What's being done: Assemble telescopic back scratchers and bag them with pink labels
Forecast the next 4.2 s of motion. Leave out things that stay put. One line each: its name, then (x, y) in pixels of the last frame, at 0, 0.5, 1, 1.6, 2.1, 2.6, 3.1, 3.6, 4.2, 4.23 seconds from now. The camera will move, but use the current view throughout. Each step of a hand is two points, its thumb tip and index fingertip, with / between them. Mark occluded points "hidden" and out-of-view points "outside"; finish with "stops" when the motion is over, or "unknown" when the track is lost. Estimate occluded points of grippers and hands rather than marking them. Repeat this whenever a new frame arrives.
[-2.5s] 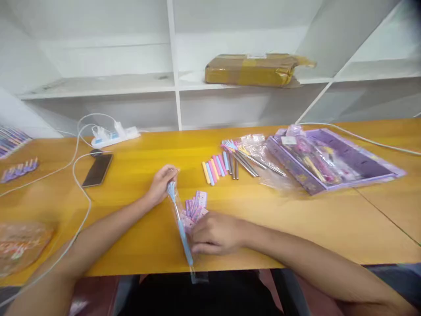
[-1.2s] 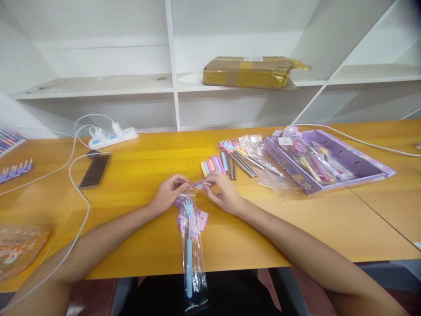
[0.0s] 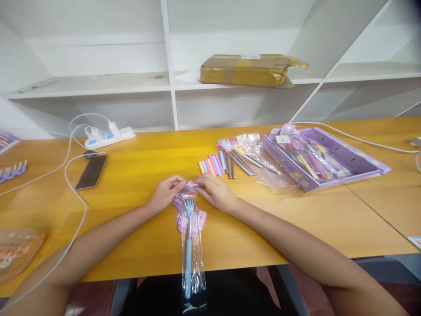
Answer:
left hand: (187, 183)/(187, 185) (181, 177)/(180, 182) (180, 178)/(179, 182) (179, 176)/(179, 179) (180, 177)/(178, 181) (182, 176)/(183, 178) (191, 189)/(188, 182) (193, 193)/(195, 181) stops
right hand: (197, 189)/(192, 185) (195, 194)/(190, 190) (198, 193)/(188, 182) (199, 194)/(187, 182) (199, 196)/(185, 184) (199, 192)/(187, 178) (202, 182)/(191, 174) (205, 180)/(192, 174) (205, 188)/(190, 176) (205, 187)/(191, 175)

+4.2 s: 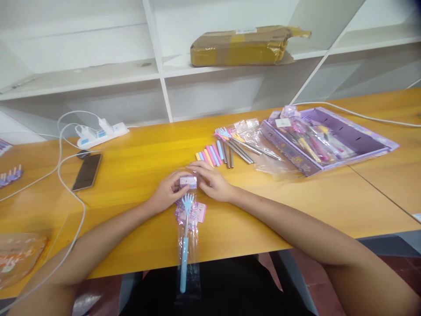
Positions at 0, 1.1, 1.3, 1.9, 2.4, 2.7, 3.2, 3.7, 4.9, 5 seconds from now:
blue back scratcher in clear bag: (186, 241) (179, 244) (179, 244) (179, 244) (181, 243) (195, 207) (287, 123) (307, 136) (319, 138) (319, 138)
pink paper label: (188, 183) (178, 182) (180, 183) (183, 185) (184, 183) (162, 166) (259, 90) (287, 108) (290, 106) (290, 106)
left hand: (190, 189)/(192, 176) (185, 184)/(188, 177) (187, 185)/(189, 179) (188, 188)/(190, 180) (188, 188)/(188, 181) (172, 168)/(168, 167) (169, 169)/(172, 171) (174, 173)/(175, 176) (180, 179)/(180, 182) (180, 179)/(180, 182)
right hand: (201, 180)/(185, 169) (202, 190)/(187, 192) (201, 189)/(190, 194) (200, 187)/(200, 194) (204, 183)/(212, 190) (191, 205)/(195, 204) (288, 121)/(287, 113) (302, 131)/(308, 127) (223, 150)/(226, 148) (218, 154)/(221, 153)

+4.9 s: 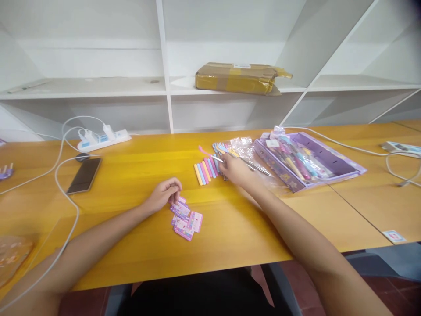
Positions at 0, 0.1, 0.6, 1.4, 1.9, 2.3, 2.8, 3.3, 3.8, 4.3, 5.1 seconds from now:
telescopic metal rod with pink claw: (216, 158) (211, 163) (210, 163) (192, 180) (208, 171) (212, 170) (216, 172) (216, 173) (213, 176) (212, 178) (208, 178)
pink handle grip: hidden hidden (201, 172) (188, 182) (174, 179) (182, 186) (182, 189) stops
left hand: (180, 187)/(179, 191) (180, 188)/(179, 191) (177, 187)/(178, 185) (182, 188)/(186, 185) (177, 181)/(179, 186) (182, 187)/(186, 192) (185, 190)/(186, 196) (186, 190)/(183, 199) stops
right hand: (221, 163)/(223, 162) (216, 167)/(219, 165) (215, 167)/(220, 168) (194, 187)/(196, 191) (206, 168)/(206, 179) (214, 163)/(210, 171) (214, 166)/(209, 176) (211, 169)/(203, 181) (204, 175)/(198, 187) (201, 179)/(193, 184) (229, 159)/(217, 175)

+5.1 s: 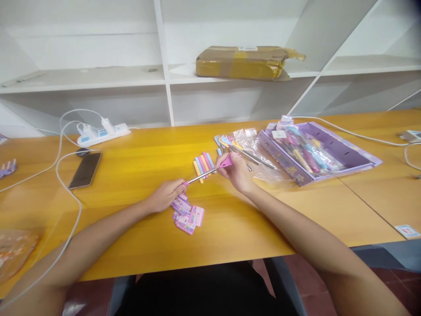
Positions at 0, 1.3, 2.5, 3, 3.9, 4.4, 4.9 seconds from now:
telescopic metal rod with pink claw: (210, 172) (206, 175) (204, 178) (197, 173) (230, 184) (227, 176) (193, 180)
pink handle grip: (183, 185) (183, 186) (183, 187) (180, 183) (128, 199) (127, 195) (169, 185)
left hand: (187, 185)/(182, 194) (188, 186)/(182, 194) (188, 186)/(182, 195) (183, 183)/(180, 193) (128, 200)/(124, 206) (129, 196)/(123, 201) (165, 186)/(160, 188)
right hand: (232, 151)/(218, 168) (216, 164)/(202, 178) (212, 168)/(199, 181) (216, 165)/(210, 158) (332, 176)/(320, 172) (319, 163)/(318, 161) (218, 174)/(212, 172)

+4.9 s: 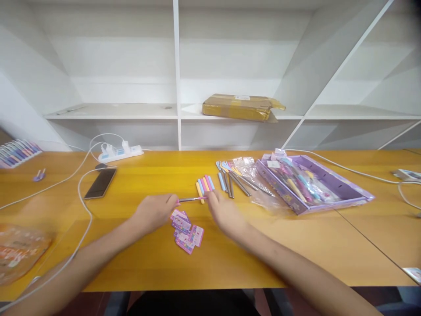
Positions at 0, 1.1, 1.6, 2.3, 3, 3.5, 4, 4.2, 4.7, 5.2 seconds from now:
telescopic metal rod with pink claw: (196, 199) (206, 196) (223, 203) (223, 185) (199, 201) (201, 201) (224, 193) (228, 196) (222, 188) (201, 195)
pink handle grip: (175, 202) (142, 200) (132, 208) (141, 197) (182, 203) (181, 204) (133, 199) (133, 202) (135, 194) (183, 203)
left hand: (171, 202)/(166, 204) (142, 200)/(139, 206) (135, 211)/(127, 216) (145, 199)/(142, 201) (184, 206)/(180, 206) (183, 207)/(176, 208) (133, 200)/(123, 204) (135, 204)/(126, 208) (129, 198)/(128, 200) (181, 208)/(182, 207)
right hand: (219, 195)/(214, 193) (274, 196)/(263, 195) unknown

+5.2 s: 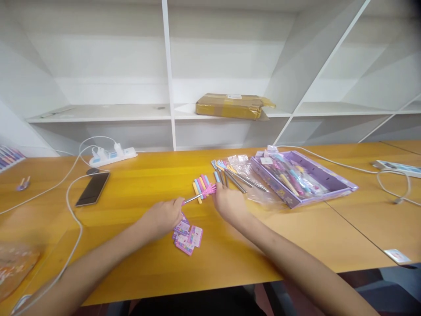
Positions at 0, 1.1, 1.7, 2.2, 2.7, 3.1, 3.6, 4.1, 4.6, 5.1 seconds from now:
telescopic metal rod with pink claw: (199, 195) (198, 198) (193, 190) (205, 198) (201, 197) (222, 187) (205, 198) (203, 206) (203, 206) (202, 210)
pink handle grip: (180, 204) (181, 208) (179, 203) (191, 224) (188, 220) (205, 207) (225, 232) hidden hidden hidden
long clear plastic bag: hidden (260, 186) (295, 159) (214, 223) (211, 234) (178, 212) (155, 195) (134, 196) (133, 200) (144, 196)
left hand: (179, 209)/(180, 208) (185, 208)/(186, 211) (180, 205)/(186, 201) (202, 242)/(198, 231) unknown
right hand: (217, 189)/(219, 190) (256, 179)/(263, 180) (278, 161)/(274, 162) (198, 215)/(205, 222) (198, 206)/(197, 209) (221, 184)/(218, 190) (199, 212)/(198, 207) (208, 210)/(202, 210) stops

